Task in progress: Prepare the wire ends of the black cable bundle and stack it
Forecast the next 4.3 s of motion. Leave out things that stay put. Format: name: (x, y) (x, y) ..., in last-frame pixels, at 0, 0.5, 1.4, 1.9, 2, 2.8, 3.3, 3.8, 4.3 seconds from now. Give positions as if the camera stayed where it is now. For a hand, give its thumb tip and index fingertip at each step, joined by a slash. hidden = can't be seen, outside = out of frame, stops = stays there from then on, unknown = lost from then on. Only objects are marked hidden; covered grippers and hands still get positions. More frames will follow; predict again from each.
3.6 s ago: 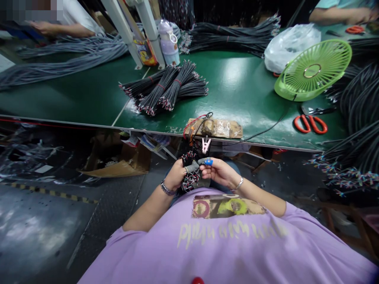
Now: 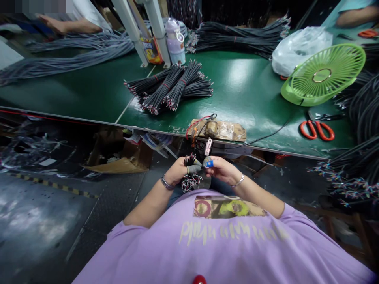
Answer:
black cable bundle: (191, 176) (193, 170) (198, 167) (199, 173) (199, 174) (194, 178) (191, 181) (188, 166) (193, 164)
left hand: (202, 169)/(200, 167) (201, 162)/(199, 158) (205, 161)/(203, 155) (204, 165)/(204, 162) (204, 166)/(203, 163) (204, 171)/(203, 169) (204, 175)/(203, 173) (201, 159)/(200, 156) (204, 159)/(201, 156)
right hand: (206, 165)/(207, 166) (211, 137)/(206, 148) (214, 137)/(204, 145) (212, 153)/(209, 161) (210, 160)/(211, 164) (213, 153)/(216, 156) (204, 171)/(208, 170) (212, 139)/(204, 148) (211, 137)/(203, 145)

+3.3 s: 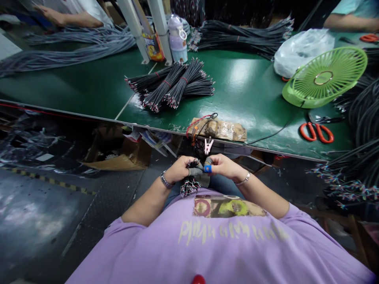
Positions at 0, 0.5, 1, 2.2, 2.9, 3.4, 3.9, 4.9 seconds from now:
black cable bundle: (190, 179) (188, 164) (193, 163) (194, 175) (193, 173) (191, 173) (190, 172) (192, 164)
left hand: (203, 173)/(202, 171) (201, 157)/(200, 155) (204, 157)/(201, 155) (203, 170)/(202, 161) (203, 165)/(198, 164) (201, 164)/(198, 164) (200, 164)/(198, 163) (203, 155)/(200, 156)
right hand: (204, 169)/(208, 169) (213, 138)/(204, 147) (212, 136)/(203, 143) (199, 163)/(201, 160) (208, 157)/(206, 159) (208, 159)/(206, 159) (205, 163)/(204, 161) (210, 137)/(205, 143)

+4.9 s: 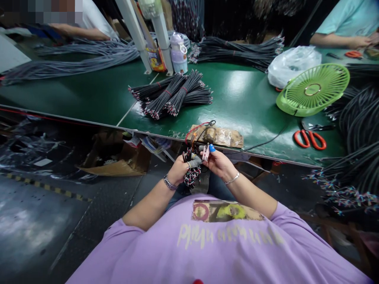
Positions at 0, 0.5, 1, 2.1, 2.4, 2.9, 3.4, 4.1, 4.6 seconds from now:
black cable bundle: (191, 170) (189, 171) (190, 171) (186, 176) (190, 170) (191, 171) (190, 179) (191, 179) (194, 178)
left hand: (202, 161)/(199, 162) (201, 161)/(198, 162) (202, 160)/(198, 164) (198, 166)/(196, 167) (200, 161)/(197, 163) (204, 163)/(200, 164) (204, 173)/(201, 174) (202, 171)/(199, 171) (202, 171)/(198, 170)
right hand: (209, 144)/(204, 149) (209, 144)/(204, 149) (212, 144)/(203, 150) (212, 150)/(208, 159) (210, 143)/(203, 150) (214, 144)/(203, 152) (204, 165)/(204, 168) (202, 166)/(204, 167) (208, 165)/(204, 166)

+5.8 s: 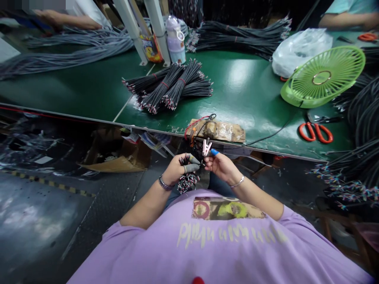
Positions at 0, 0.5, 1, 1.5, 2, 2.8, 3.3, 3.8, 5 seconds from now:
black cable bundle: (187, 176) (191, 167) (192, 170) (189, 172) (192, 169) (191, 174) (194, 180) (194, 176) (191, 175)
left hand: (200, 167)/(197, 164) (203, 159)/(199, 156) (204, 164)/(200, 160) (200, 163)/(197, 160) (203, 161)/(201, 157) (202, 163)/(198, 167) (204, 174)/(204, 167) (203, 167)/(199, 166) (202, 166)/(197, 167)
right hand: (209, 150)/(206, 156) (211, 138)/(201, 146) (214, 140)/(202, 148) (209, 142)/(202, 150) (210, 138)/(202, 145) (209, 153)/(204, 158) (199, 166)/(199, 163) (203, 165)/(203, 163) (207, 158)/(205, 161)

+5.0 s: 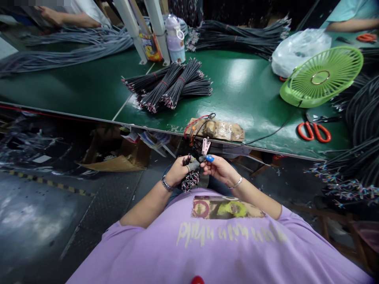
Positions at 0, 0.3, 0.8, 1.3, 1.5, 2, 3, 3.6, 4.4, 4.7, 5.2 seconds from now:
left hand: (202, 165)/(196, 166) (203, 166)/(197, 167) (200, 164)/(196, 162) (201, 165)/(196, 166) (200, 164)/(198, 166) (200, 164)/(197, 166) (196, 163)/(195, 161) (200, 158)/(198, 156) (200, 166)/(198, 165) (198, 166)/(197, 164) (200, 158)/(198, 157)
right hand: (206, 157)/(205, 160) (204, 157)/(204, 160) (203, 162)/(203, 162) (203, 161)/(206, 160) (203, 161)/(206, 160) (205, 162)/(205, 161) (208, 152)/(205, 156) (209, 136)/(202, 144) (207, 152)/(205, 161) (205, 153)/(212, 158) (208, 136)/(203, 144)

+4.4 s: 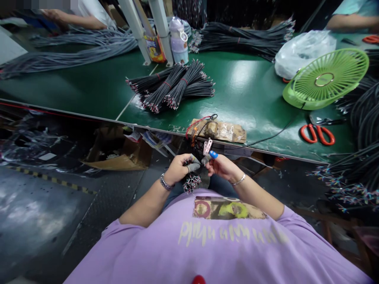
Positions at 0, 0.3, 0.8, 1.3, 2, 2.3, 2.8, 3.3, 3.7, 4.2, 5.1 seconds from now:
black cable bundle: (191, 177) (188, 176) (192, 170) (192, 171) (158, 180) (160, 184) (160, 182) (169, 184) (181, 187) (187, 171) (190, 183)
left hand: (201, 166)/(199, 166) (199, 166)/(198, 165) (201, 158)/(199, 157) (202, 160)/(199, 159) (168, 165)/(165, 165) (167, 166)/(166, 167) (169, 166)/(169, 161) (181, 171)/(182, 164) (198, 175)/(202, 167) (201, 163)/(200, 161) (200, 172)/(199, 170)
right hand: (208, 152)/(206, 162) (206, 154)/(213, 159) (210, 137)/(204, 145) (219, 140)/(207, 149) (239, 131)/(238, 134) (236, 133)/(238, 137) (236, 133)/(237, 137) (237, 133)/(239, 137) (223, 162)/(219, 158) (187, 178)/(190, 178) (202, 170)/(200, 168)

